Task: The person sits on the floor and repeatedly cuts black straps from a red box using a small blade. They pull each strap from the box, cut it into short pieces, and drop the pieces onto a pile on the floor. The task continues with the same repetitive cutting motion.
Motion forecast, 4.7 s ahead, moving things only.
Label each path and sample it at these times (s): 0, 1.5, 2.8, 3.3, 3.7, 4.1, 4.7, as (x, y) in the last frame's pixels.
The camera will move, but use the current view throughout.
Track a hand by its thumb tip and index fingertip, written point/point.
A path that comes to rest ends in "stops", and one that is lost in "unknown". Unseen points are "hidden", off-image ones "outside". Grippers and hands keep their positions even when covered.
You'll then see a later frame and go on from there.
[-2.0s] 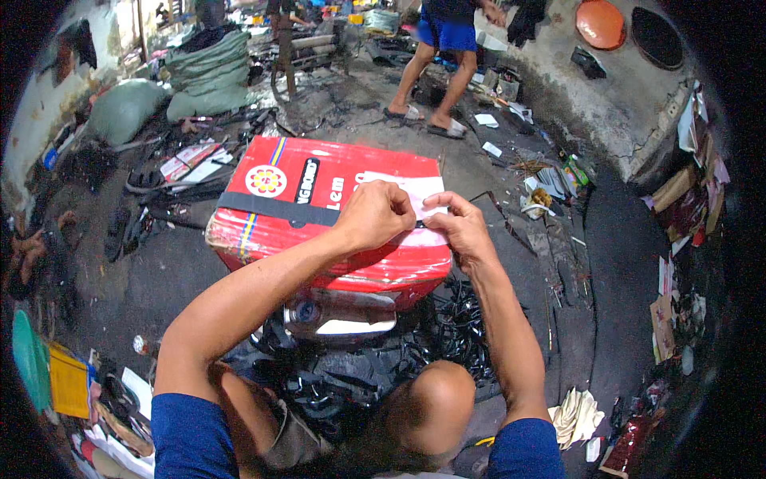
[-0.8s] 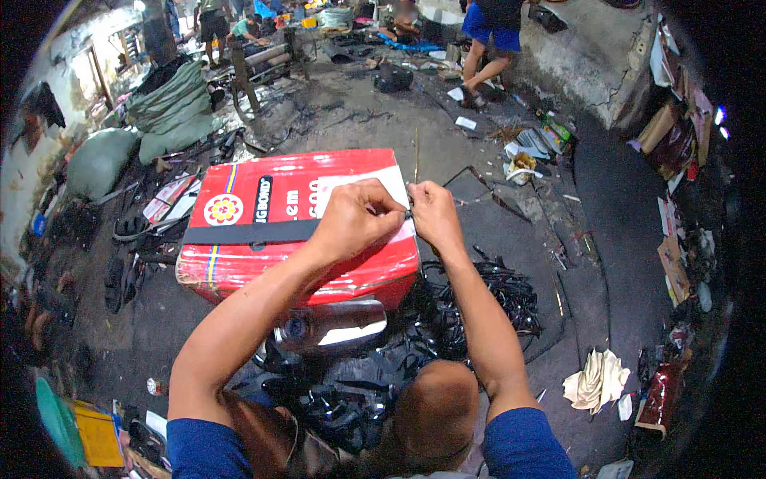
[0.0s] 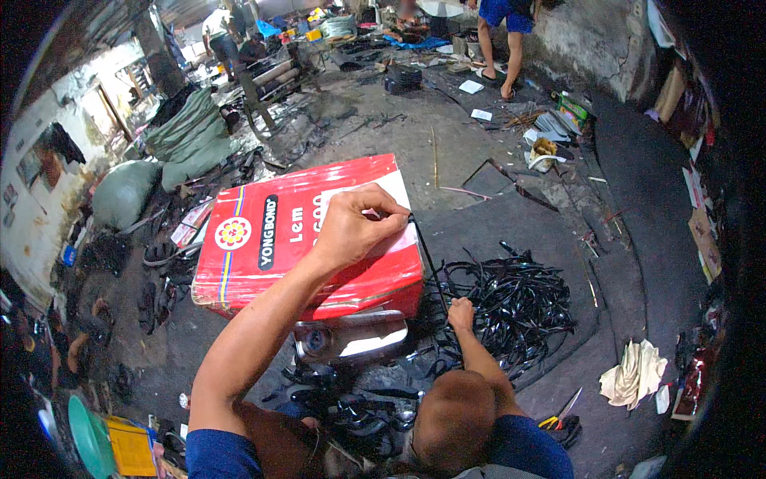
left hand: (398, 219)/(398, 216) (400, 404)/(401, 402) (224, 225)/(216, 195) (385, 230)/(379, 216) (385, 237)/(383, 225) (386, 226)/(383, 220) (402, 215)/(401, 213)
right hand: (450, 299)/(452, 305) (566, 281)/(569, 281) (384, 220)/(387, 213) (395, 226)/(398, 212) (403, 232)/(401, 220) (405, 223)/(406, 212) (420, 204)/(429, 214)

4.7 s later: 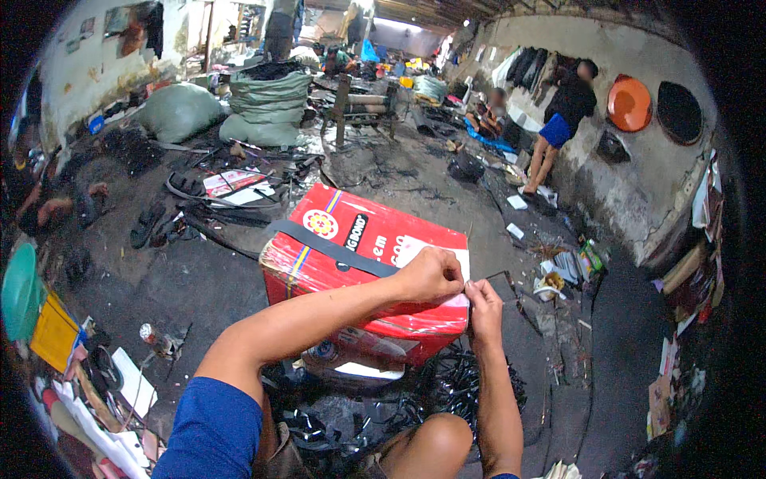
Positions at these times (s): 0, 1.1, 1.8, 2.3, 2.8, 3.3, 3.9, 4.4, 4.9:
black rubber strap: (353, 260) (445, 290) (441, 323) (447, 375) hidden hidden hidden hidden hidden
black rubber strap: hidden hidden hidden hidden hidden (455, 384) (431, 301) (480, 342) (358, 260)
left hand: (455, 283)/(453, 282) (451, 285)/(452, 284) (449, 287)/(456, 285) (467, 302)/(467, 295) (358, 436)/(351, 432) (468, 375)/(468, 384) (312, 351)/(322, 347) (345, 406)/(378, 344) (236, 263)/(252, 243)
right hand: (466, 281)/(468, 292) (432, 332)/(432, 335) (430, 369)/(430, 373) (446, 383)/(443, 388) (569, 380)/(570, 381) (467, 394)/(466, 370) (556, 254)/(553, 250) (473, 351)/(475, 334) (460, 260)/(462, 261)

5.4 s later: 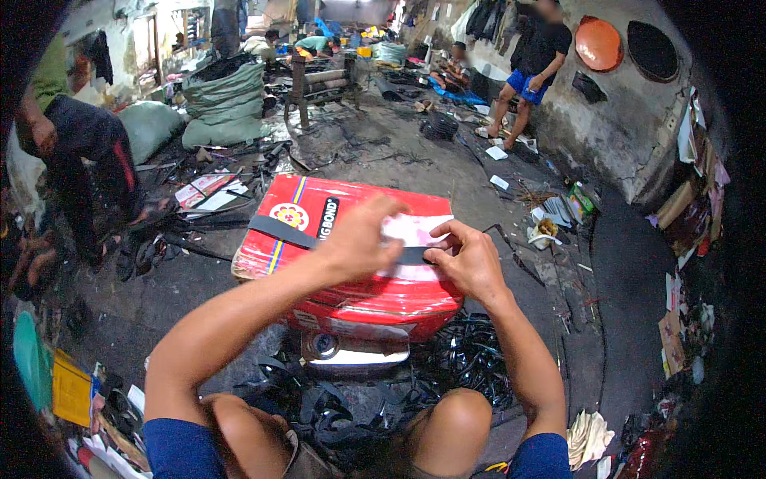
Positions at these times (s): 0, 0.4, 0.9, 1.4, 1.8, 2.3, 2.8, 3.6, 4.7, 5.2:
black rubber strap: (314, 243) (344, 249) (334, 243) (336, 243) (335, 243) (347, 249) (339, 252) (438, 298) hidden hidden
left hand: (390, 237)/(395, 207) (431, 258)/(429, 249) (432, 261)/(433, 250) (431, 253)/(429, 249) (437, 252)/(435, 249) (450, 254)/(448, 252) (443, 256)/(440, 256) (443, 259)/(448, 256) (449, 328)/(475, 310) (424, 378)/(421, 364)
right hand: (428, 253)/(435, 239) (444, 259)/(449, 250) (449, 264)/(450, 249) (448, 254)/(453, 247) (450, 245)/(458, 248) (473, 237)/(463, 257) (449, 249)/(446, 258) (434, 349)/(435, 351) (410, 395)/(410, 387) (465, 362)/(464, 334)

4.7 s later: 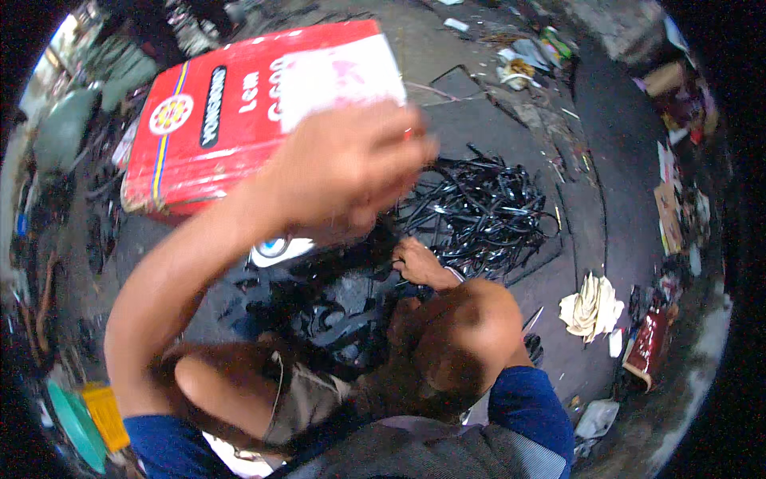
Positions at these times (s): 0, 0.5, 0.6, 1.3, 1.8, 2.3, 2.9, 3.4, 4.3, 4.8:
black rubber strap: hidden (360, 217) (288, 194) (223, 127) (233, 124) (234, 119) (239, 119) (248, 122) (247, 126) (252, 119)
left hand: (403, 183)/(434, 150) (372, 271)/(369, 247) (263, 227)/(263, 218) (320, 92)/(310, 45) (350, 96)/(352, 88) (360, 100)/(358, 92) (352, 90)/(348, 90) (375, 87)/(370, 90) (382, 86)/(378, 88) (393, 80)/(389, 79)
right hand: (398, 267)/(396, 257) (428, 238)/(419, 189) (436, 189)/(425, 165) (359, 86)/(359, 73) (377, 94)/(378, 81) (383, 99)/(382, 84) (380, 85)/(390, 73) (404, 83)/(398, 103) (396, 73)/(411, 94) (436, 49)/(416, 83)

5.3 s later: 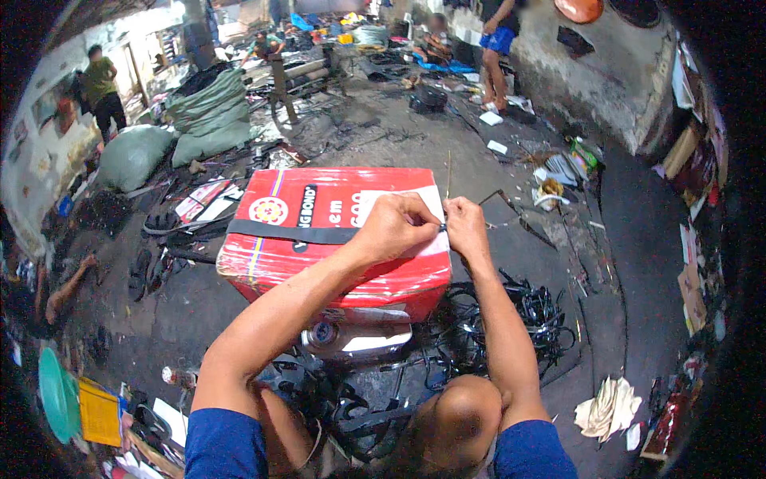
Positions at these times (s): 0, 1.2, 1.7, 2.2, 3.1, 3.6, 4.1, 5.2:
black rubber strap: (329, 236) (443, 267) (478, 281) (480, 275) hidden hidden hidden hidden
black rubber strap: hidden hidden hidden hidden (365, 408) (376, 364) (380, 380) (306, 230)
left hand: (431, 227)/(432, 226) (431, 224)/(429, 223) (441, 249)/(455, 223) (449, 261)/(455, 212) (358, 411)/(359, 404) (355, 366)/(354, 354) (308, 412)/(299, 396) (205, 238)/(194, 242)
right hand: (445, 201)/(445, 213) (456, 323)/(457, 325) (478, 327)/(481, 329) (504, 329)/(507, 329) (571, 295)/(569, 298) (382, 377)/(369, 352) (451, 360)/(450, 360) (412, 230)/(417, 230)

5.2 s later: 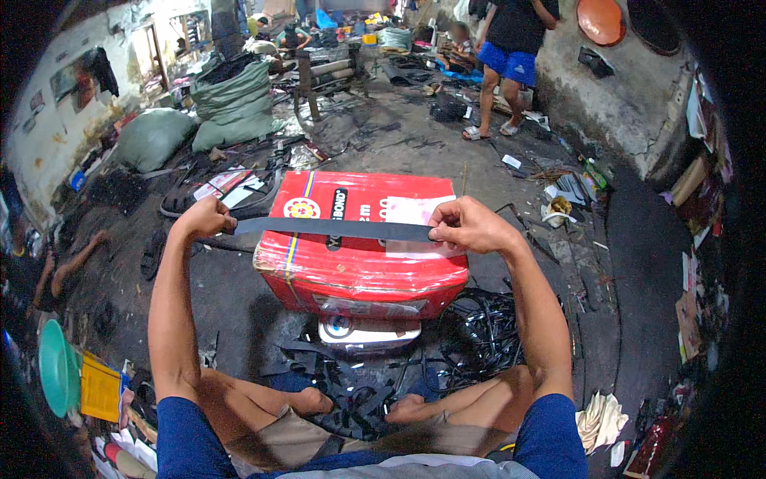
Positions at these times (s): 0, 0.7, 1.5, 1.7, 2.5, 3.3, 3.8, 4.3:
black rubber strap: (335, 228) (314, 225) (350, 234) (346, 235) (351, 233) (352, 233) (354, 229) (360, 235)
left hand: (234, 226)/(222, 230) (377, 226)/(378, 217) (438, 239)/(436, 230) (437, 239)/(435, 229) (435, 240)/(436, 228) (434, 236)/(431, 234) (442, 231)/(439, 230) (455, 235)/(452, 232)
right hand: (432, 236)/(435, 236) (414, 235)/(418, 218) (451, 237)/(452, 222) (449, 237)/(448, 222) (453, 237)/(455, 230) (451, 236)/(455, 233) (460, 222)/(463, 233) (476, 229)/(467, 243)

